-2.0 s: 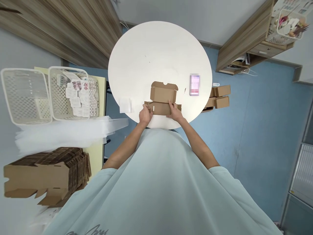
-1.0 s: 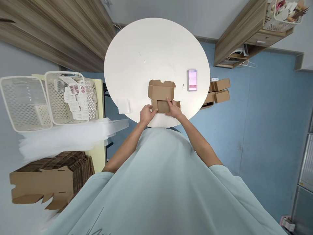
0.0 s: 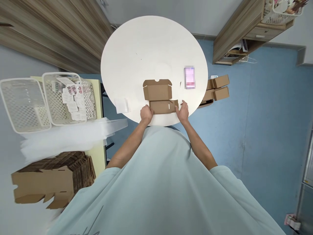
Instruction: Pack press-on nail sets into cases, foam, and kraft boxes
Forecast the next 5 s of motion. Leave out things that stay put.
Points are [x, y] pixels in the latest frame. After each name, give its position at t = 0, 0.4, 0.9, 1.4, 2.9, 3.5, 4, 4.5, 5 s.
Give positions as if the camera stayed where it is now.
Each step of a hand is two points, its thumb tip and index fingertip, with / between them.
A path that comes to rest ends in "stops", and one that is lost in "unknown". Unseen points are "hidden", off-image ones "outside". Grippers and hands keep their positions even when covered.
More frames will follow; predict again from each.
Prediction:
kraft cardboard mailer box: [159, 98] [159, 98] [159, 98] [159, 97] [153, 93] stops
white foam-wrapped packet: [122, 105] [122, 105] [122, 105] [122, 105] [139, 109] [154, 106] [153, 103] stops
left hand: [150, 111]/[150, 109] [150, 111]/[150, 109] [149, 111]/[150, 110] [149, 110]/[150, 109] [140, 111]/[136, 106] [152, 105]/[148, 97] [151, 103]/[149, 101] [152, 103]/[152, 100] [144, 86]/[133, 78]
right hand: [177, 106]/[180, 100] [173, 108]/[172, 108] [169, 107]/[169, 108] [170, 106]/[169, 108] [154, 106]/[157, 99] [159, 105]/[162, 106] [161, 101]/[160, 103] [160, 102]/[160, 104] [163, 83]/[170, 78]

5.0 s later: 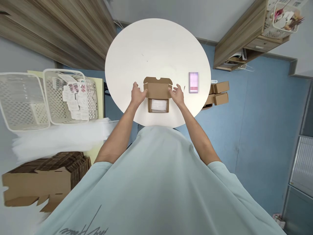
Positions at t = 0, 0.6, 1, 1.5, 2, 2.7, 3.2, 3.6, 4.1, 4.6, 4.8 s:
kraft cardboard mailer box: [158, 95] [161, 96] [163, 102] [163, 104] [163, 107] [162, 106] [162, 104] [164, 110] [165, 111] stops
left hand: [149, 88]/[138, 79] [151, 94]/[144, 81] [153, 108]/[151, 96] [153, 113]/[153, 105] [154, 117]/[157, 114] [153, 116]/[153, 110] [153, 115]/[152, 108] [154, 112]/[152, 109] [156, 113]/[155, 109] stops
right hand: [168, 86]/[175, 82] [168, 89]/[174, 82] [172, 105]/[175, 97] [176, 110]/[175, 104] [175, 116]/[172, 114] [173, 115]/[172, 112] [172, 113]/[172, 109] [174, 110]/[172, 111] [175, 112]/[174, 108] stops

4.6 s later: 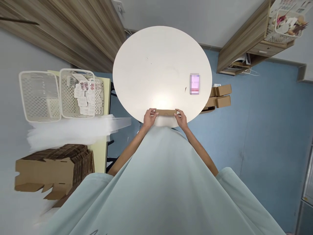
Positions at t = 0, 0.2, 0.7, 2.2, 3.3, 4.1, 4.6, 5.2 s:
kraft cardboard mailer box: [166, 113] [165, 112] [166, 116] [214, 114] [211, 101] stops
left hand: [157, 113]/[156, 110] [157, 113]/[156, 109] [160, 122]/[158, 119] [215, 121]/[213, 117] [226, 107]/[221, 102] [211, 118]/[209, 115] [170, 140]/[169, 134] [108, 144]/[113, 138]
right hand: [175, 112]/[174, 109] [174, 112]/[174, 109] [175, 121]/[176, 118] [229, 116]/[226, 116] [237, 105]/[234, 105] [225, 106]/[220, 105] [181, 129]/[179, 124] [122, 123]/[126, 121]

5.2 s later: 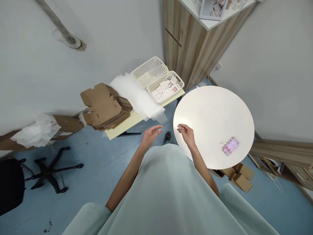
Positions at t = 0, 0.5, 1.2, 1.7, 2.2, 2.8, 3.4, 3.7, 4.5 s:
card of pink press-on nails: hidden hidden hidden hidden [177, 94] [196, 122] [193, 124] [191, 119] [191, 116]
left hand: [162, 129]/[163, 127] [155, 101]/[157, 101] [167, 88]/[172, 84] [167, 89]/[169, 89] [177, 94]/[175, 95] [196, 121]/[192, 121] [195, 124]/[198, 122] [193, 122]/[194, 115] [189, 113]/[190, 111]
right hand: [179, 126]/[178, 125] [177, 106]/[177, 108] [176, 110]/[178, 114] [185, 119]/[186, 121] [193, 121]/[192, 121] [199, 127]/[196, 130] [195, 127]/[191, 130] [187, 124]/[188, 127] [192, 121]/[189, 126]

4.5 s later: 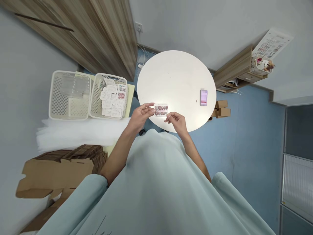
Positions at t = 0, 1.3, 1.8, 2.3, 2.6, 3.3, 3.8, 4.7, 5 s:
left hand: [157, 110]/[155, 105] [158, 110]/[155, 106] [160, 115]/[162, 106] [164, 110]/[160, 103] [165, 110]/[160, 102] [161, 107]/[157, 104] [162, 111]/[160, 107] [165, 112]/[160, 106] [165, 109]/[161, 104]
right hand: [166, 114]/[167, 118] [165, 114]/[167, 117] [166, 115]/[165, 119] [162, 114]/[164, 116] [160, 114]/[162, 117] [172, 103]/[169, 110] [170, 112]/[167, 115] [169, 116]/[169, 109] [171, 111]/[170, 112]

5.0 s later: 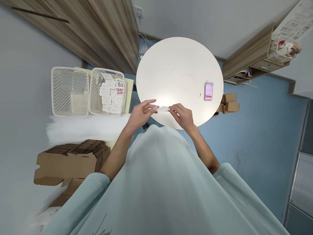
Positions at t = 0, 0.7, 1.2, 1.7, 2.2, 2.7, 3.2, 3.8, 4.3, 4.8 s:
card of pink press-on nails: [163, 109] [156, 104] [153, 108] stops
clear plastic case: hidden hidden hidden hidden hidden [73, 98] [75, 101] [103, 105] [160, 117] [184, 119]
left hand: [160, 107]/[157, 101] [154, 106]/[150, 100] [145, 108]/[142, 102] [102, 103]/[101, 96] [76, 94]/[69, 87] [86, 104]/[81, 99] [87, 105]/[77, 97] [114, 110]/[95, 90] [162, 127]/[154, 102] [185, 127]/[185, 107]
right hand: [167, 109]/[168, 110] [157, 106]/[160, 107] [156, 110]/[159, 107] [141, 109]/[142, 106] [119, 113]/[121, 108] [117, 114]/[119, 110] [123, 116]/[125, 113] [119, 114]/[124, 106] [159, 121]/[159, 104] [184, 125]/[180, 110]

